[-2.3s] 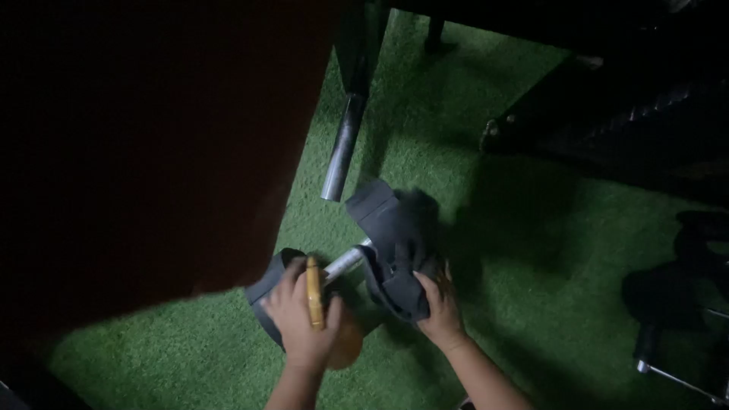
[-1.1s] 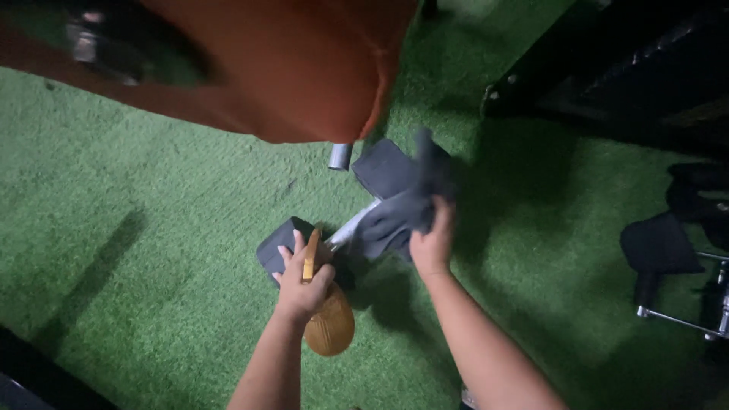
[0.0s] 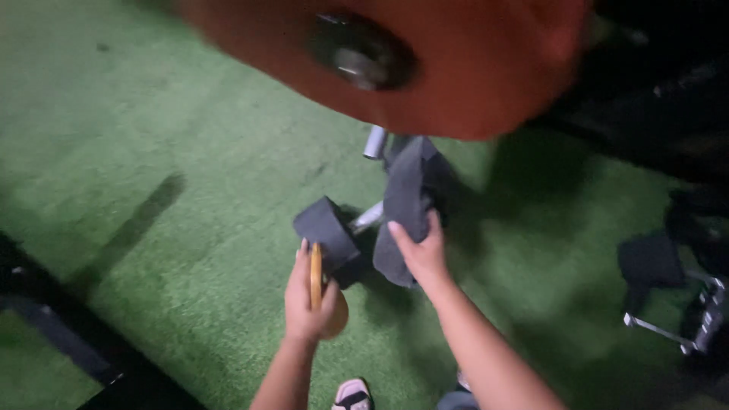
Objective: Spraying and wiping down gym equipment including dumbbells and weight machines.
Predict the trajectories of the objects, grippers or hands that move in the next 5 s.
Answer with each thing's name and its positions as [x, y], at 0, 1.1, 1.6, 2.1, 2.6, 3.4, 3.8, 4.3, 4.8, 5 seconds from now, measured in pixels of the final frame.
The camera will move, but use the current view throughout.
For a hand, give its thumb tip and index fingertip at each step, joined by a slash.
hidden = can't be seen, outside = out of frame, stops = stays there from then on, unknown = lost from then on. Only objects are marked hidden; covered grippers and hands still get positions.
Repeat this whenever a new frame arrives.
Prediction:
amber spray bottle: [326, 298] [299, 332] [301, 345] outside outside hidden hidden hidden hidden hidden
dark gray cloth: [407, 211] [319, 238] [413, 293] [429, 297] outside hidden hidden hidden hidden hidden
left hand: [331, 281]/[308, 243] [311, 326]/[286, 296] [319, 345]/[288, 309] outside/[211, 385] unknown
right hand: [394, 225]/[413, 207] [337, 255]/[334, 226] [427, 297]/[413, 271] [450, 309]/[454, 238] outside/[576, 310] unknown

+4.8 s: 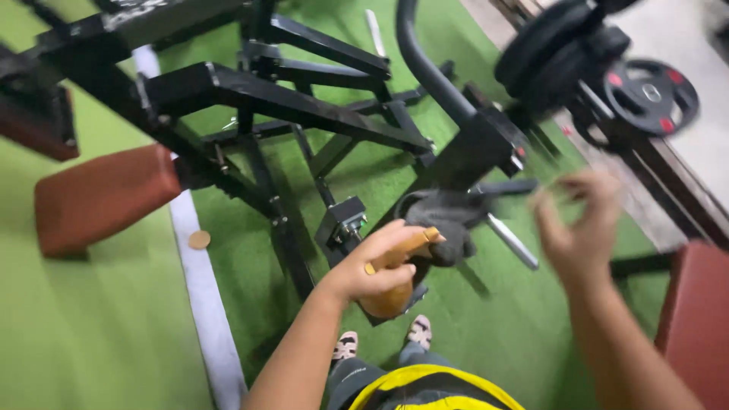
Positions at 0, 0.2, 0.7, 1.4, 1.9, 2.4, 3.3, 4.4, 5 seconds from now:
amber spray bottle: [390, 276] [401, 279] [395, 242] [410, 228] [382, 247] [355, 239] [359, 232] [364, 229] [337, 247]
dark gray cloth: [439, 224] [449, 256] [578, 203] [548, 163] [474, 158] [434, 197] [469, 162] [432, 181] [464, 145]
left hand: [409, 273]/[430, 239] [417, 275]/[445, 233] [427, 223]/[430, 187] [449, 192]/[434, 189] [408, 214]/[398, 198] [378, 221]/[375, 195] [378, 221]/[373, 193] [379, 211]/[370, 182] [348, 226]/[336, 200]
right hand: [538, 197]/[564, 189] [444, 290]/[435, 227] [618, 204]/[625, 147] [556, 180]/[580, 145] [428, 174]/[426, 149] [424, 204]/[412, 189] [437, 150]/[447, 114] [403, 197]/[406, 160] [440, 167]/[429, 132]

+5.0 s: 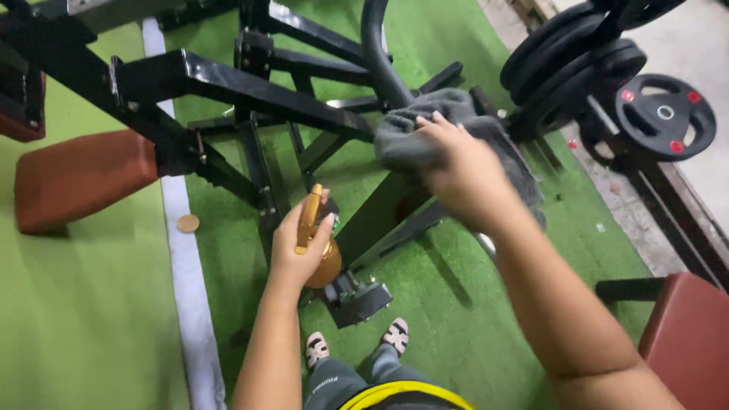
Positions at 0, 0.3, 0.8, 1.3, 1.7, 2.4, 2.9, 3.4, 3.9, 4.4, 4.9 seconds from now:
amber spray bottle: [317, 241] [293, 260] [257, 266] [282, 256] [287, 244] [321, 242] [322, 230] [330, 230] [324, 236] [279, 248] [291, 239]
dark gray cloth: [456, 148] [424, 171] [362, 251] [442, 145] [394, 189] [401, 261] [424, 128] [432, 191] [448, 201] [371, 235] [401, 206]
left hand: [330, 221]/[321, 194] [305, 236]/[294, 211] [275, 252]/[270, 229] [300, 248]/[300, 224] [303, 235]/[304, 213] [336, 235]/[339, 209] [338, 219]/[338, 194] [346, 221]/[345, 194] [338, 224]/[335, 197] [295, 239]/[288, 213] [305, 233]/[301, 209]
right hand: [429, 169]/[421, 132] [380, 196]/[380, 162] [356, 266]/[350, 256] [415, 155]/[444, 123] [365, 213]/[364, 188] [430, 256]/[437, 240] [421, 129]/[447, 119] [475, 144]/[461, 145] [466, 188]/[461, 178] [389, 230]/[379, 229] [433, 199]/[415, 188]

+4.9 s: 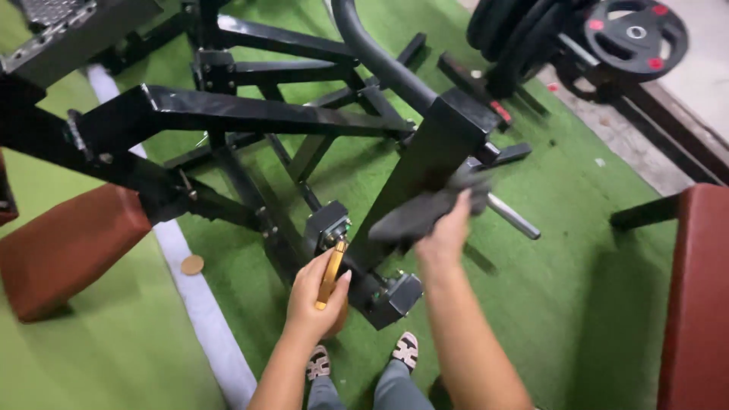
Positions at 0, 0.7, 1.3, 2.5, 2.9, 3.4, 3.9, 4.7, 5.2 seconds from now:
amber spray bottle: [334, 289] [303, 280] [302, 288] [341, 312] [349, 313] [364, 310] [364, 313] [343, 317] [347, 319]
dark gray cloth: [431, 211] [382, 264] [480, 143] [390, 261] [409, 290] [418, 288] [418, 281] [441, 274] [420, 321]
left hand: [347, 277]/[333, 251] [320, 272]/[313, 244] [318, 280]/[311, 251] [352, 303]/[343, 279] [362, 305]/[354, 281] [376, 304]/[370, 279] [376, 309]/[372, 282] [357, 317]/[357, 288] [358, 319]/[362, 291]
right hand: [464, 194]/[440, 187] [406, 245]/[411, 246] [424, 203]/[423, 184] [384, 285]/[382, 278] [416, 304]/[400, 284] [408, 305]/[421, 273] [415, 285]/[422, 269] [456, 267]/[442, 262] [424, 319]/[434, 314]

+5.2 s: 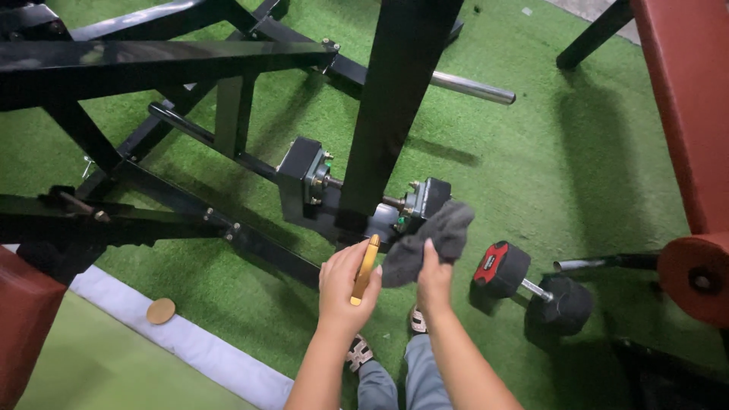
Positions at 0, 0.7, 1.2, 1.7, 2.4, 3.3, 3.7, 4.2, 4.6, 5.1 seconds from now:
amber spray bottle: [364, 277] [348, 285] [352, 277] [347, 273] [332, 266] [293, 302] [291, 300] [284, 303] [281, 302] [276, 304]
dark gray cloth: [431, 243] [489, 219] [448, 194] [443, 205] [410, 225] [352, 251] [326, 237] [345, 257] [318, 213] [307, 174]
left hand: [377, 271]/[368, 241] [361, 279]/[350, 251] [363, 271]/[349, 245] [373, 258]/[366, 243] [345, 260]/[325, 238] [308, 288]/[286, 268] [306, 288]/[283, 270] [297, 288]/[276, 270] [293, 287]/[270, 270] [287, 287]/[262, 274]
right hand: [434, 239]/[441, 230] [492, 212]/[497, 197] [451, 214]/[465, 194] [455, 229]/[461, 205] [380, 273]/[380, 232] [344, 252]/[371, 230] [322, 286]/[317, 246] [373, 277]/[347, 259] [340, 213]/[324, 177] [293, 151]/[300, 133]

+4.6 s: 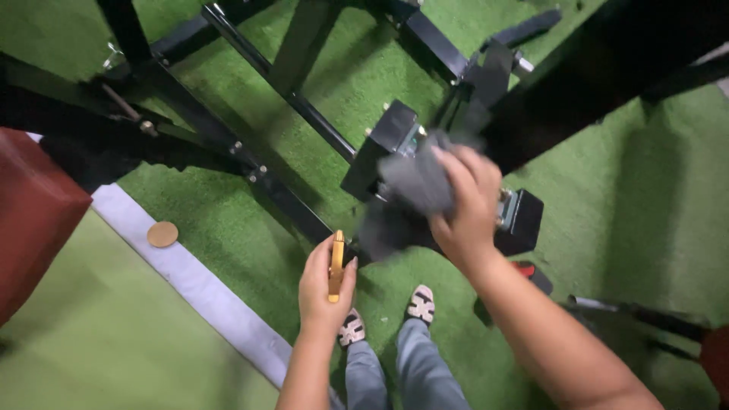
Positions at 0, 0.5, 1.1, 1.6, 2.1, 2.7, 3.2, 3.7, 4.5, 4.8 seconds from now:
amber spray bottle: [337, 272] [334, 273] [313, 282] [297, 286] [303, 286] [316, 286] [334, 284] [380, 279] [427, 272] [428, 274]
dark gray cloth: [410, 194] [386, 142] [339, 176] [336, 169] [347, 200] [419, 245] [389, 237] [506, 252] [466, 201] [480, 231]
left hand: [353, 260]/[334, 235] [350, 259]/[327, 238] [328, 267]/[306, 248] [311, 272]/[289, 252] [316, 272]/[296, 251] [332, 273]/[314, 249] [350, 273]/[332, 247] [398, 271]/[381, 243] [443, 265]/[425, 237] [443, 266]/[427, 239]
right hand: [431, 200]/[434, 158] [382, 114]/[393, 96] [343, 228]/[329, 215] [355, 211]/[352, 205] [351, 229]/[347, 218] [423, 266]/[412, 245] [394, 259]/[376, 233] [496, 280]/[497, 251] [489, 174]/[480, 177] [487, 226]/[470, 215]

